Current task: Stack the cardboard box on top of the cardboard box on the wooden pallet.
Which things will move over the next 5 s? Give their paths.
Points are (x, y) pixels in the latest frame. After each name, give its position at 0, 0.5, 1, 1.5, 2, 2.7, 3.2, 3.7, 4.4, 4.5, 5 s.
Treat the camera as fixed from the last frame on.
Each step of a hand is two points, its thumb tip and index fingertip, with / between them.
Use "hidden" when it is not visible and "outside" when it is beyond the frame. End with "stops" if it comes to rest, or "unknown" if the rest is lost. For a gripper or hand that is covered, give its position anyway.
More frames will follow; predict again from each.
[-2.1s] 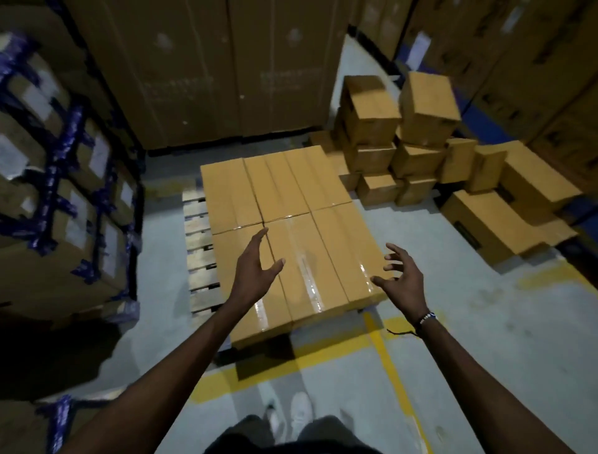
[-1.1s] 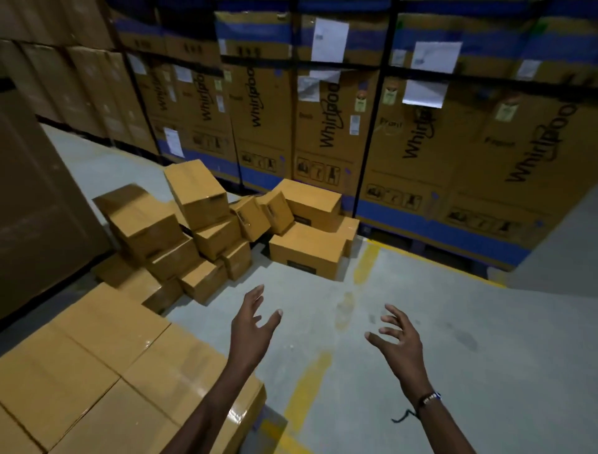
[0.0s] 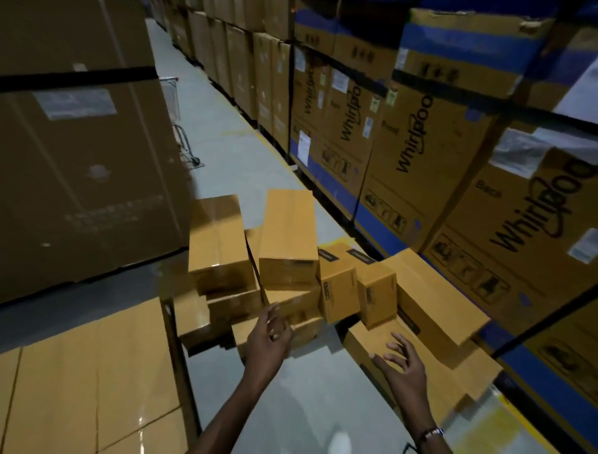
long taped cardboard box: (289, 234) (289, 234) (289, 234) (292, 231) (292, 225) (273, 276) outside outside hidden hidden hidden
left hand: (292, 328)/(279, 303) (287, 232)/(275, 221) (276, 207)/(264, 204) (276, 221)/(263, 218) (277, 215)/(261, 210) (268, 289)/(234, 295) outside unknown
right hand: (371, 353)/(390, 333) (336, 231)/(344, 220) (312, 208)/(323, 203) (302, 220)/(315, 216) (309, 212)/(316, 204) (290, 244)/(276, 224) outside outside unknown

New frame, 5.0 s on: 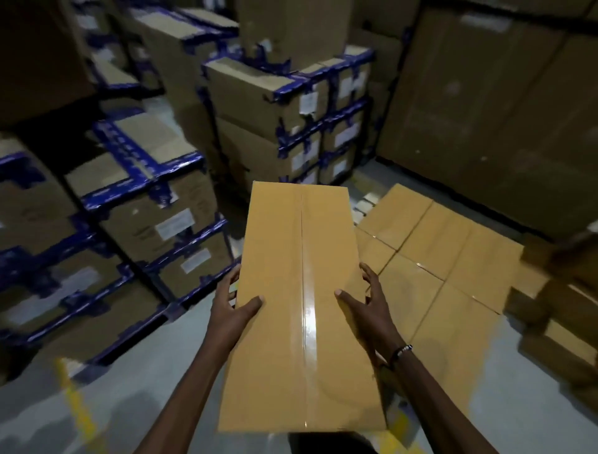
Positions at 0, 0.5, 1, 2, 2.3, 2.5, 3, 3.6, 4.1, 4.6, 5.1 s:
long taped cardboard box: (304, 300) (361, 246) (403, 217) (410, 184) (408, 192) (408, 195) (404, 200) (405, 193) (407, 194) (407, 195) (403, 198)
left hand: (260, 298)/(239, 265) (330, 225)/(324, 200) (376, 187)/(375, 168) (387, 167)/(391, 162) (386, 174)/(390, 169) (386, 178)/(389, 173) (382, 186)/(386, 180) (368, 200)/(370, 197) (372, 202)/(372, 199) (372, 202)/(372, 200) (370, 194)/(373, 191)
right hand: (338, 292)/(362, 264) (388, 244)/(419, 234) (427, 218)/(459, 210) (423, 173)/(442, 179) (421, 189)/(437, 188) (419, 192)/(435, 192) (414, 201)/(429, 200) (404, 221)/(414, 222) (409, 223)/(419, 223) (409, 223)/(418, 226) (417, 216)/(422, 215)

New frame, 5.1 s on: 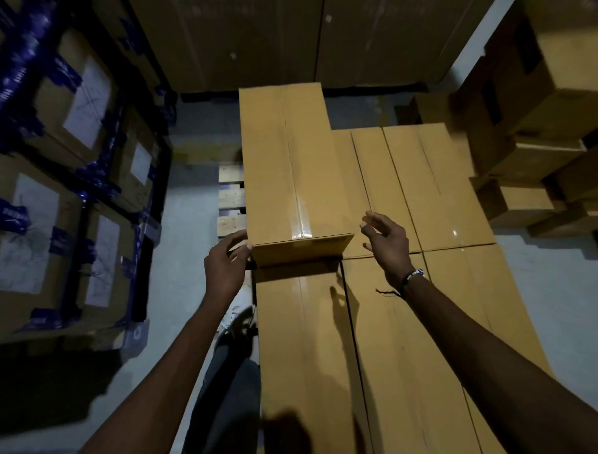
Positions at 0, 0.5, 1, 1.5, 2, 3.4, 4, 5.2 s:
long taped cardboard box: (551, 61) (551, 61) (551, 61) (551, 61) (551, 61) (551, 61) (551, 61) (549, 73)
left hand: (248, 245)/(248, 231) outside unknown
right hand: (365, 225)/(368, 213) outside unknown

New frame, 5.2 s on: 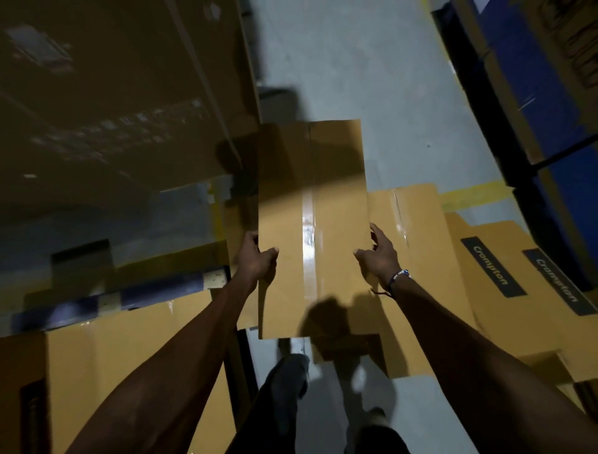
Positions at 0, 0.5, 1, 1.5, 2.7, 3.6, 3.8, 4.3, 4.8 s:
long taped cardboard box: (313, 227) (337, 316) outside outside outside outside outside outside outside
left hand: (276, 250)/(263, 237) (288, 388)/(255, 360) outside unknown
right hand: (357, 253)/(372, 227) (425, 358)/(436, 299) outside outside outside outside outside outside outside

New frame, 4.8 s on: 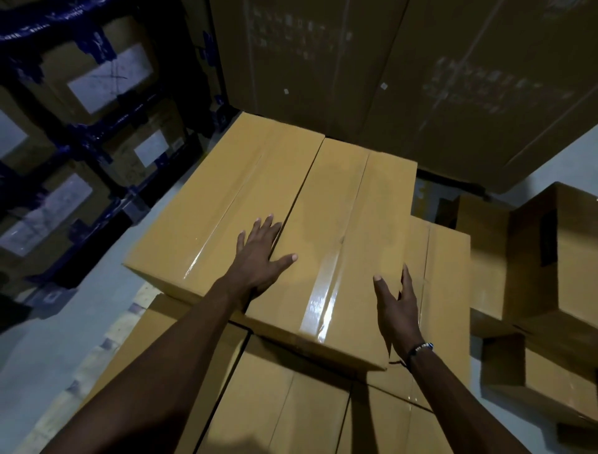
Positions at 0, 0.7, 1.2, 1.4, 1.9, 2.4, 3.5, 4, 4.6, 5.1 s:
left hand: (294, 254)/(279, 222) (254, 324)/(258, 267) (249, 324)/(259, 269) (248, 324)/(259, 269) (244, 325)/(259, 272) (241, 324)/(258, 274) (271, 339)/(265, 275) (386, 377)/(331, 292) unknown
right hand: (377, 277)/(404, 263) (368, 318)/(398, 304) (367, 320)/(398, 306) (367, 321)/(397, 308) (365, 329)/(398, 314) (365, 331)/(399, 315) (399, 324)/(429, 305) (561, 324)/(544, 287) unknown

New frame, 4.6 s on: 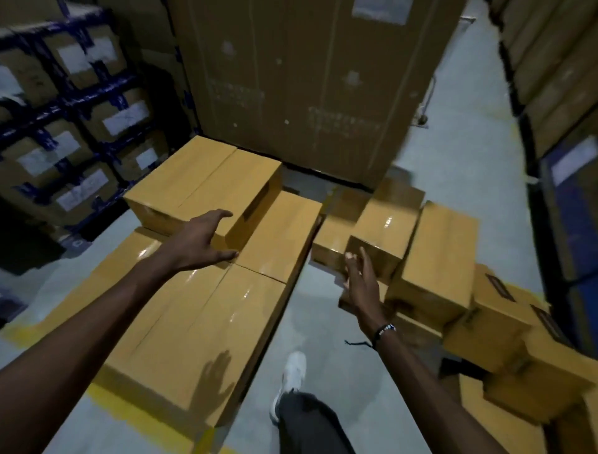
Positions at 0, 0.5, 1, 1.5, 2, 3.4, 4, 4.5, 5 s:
long taped cardboard box: (439, 262) (439, 262) (439, 262) (439, 262) (439, 255) (451, 201) (299, 397) outside outside
left hand: (238, 253)/(231, 211) (439, 296)/(422, 254) (513, 256)/(490, 229) (464, 230)/(447, 217) (434, 247)/(416, 233) (473, 204)/(433, 186) outside outside unknown
right hand: (347, 253)/(361, 246) (585, 306)/(582, 300) outside (514, 238)/(525, 242) (471, 256)/(481, 262) (526, 186)/(513, 180) (369, 356)/(338, 324) outside outside

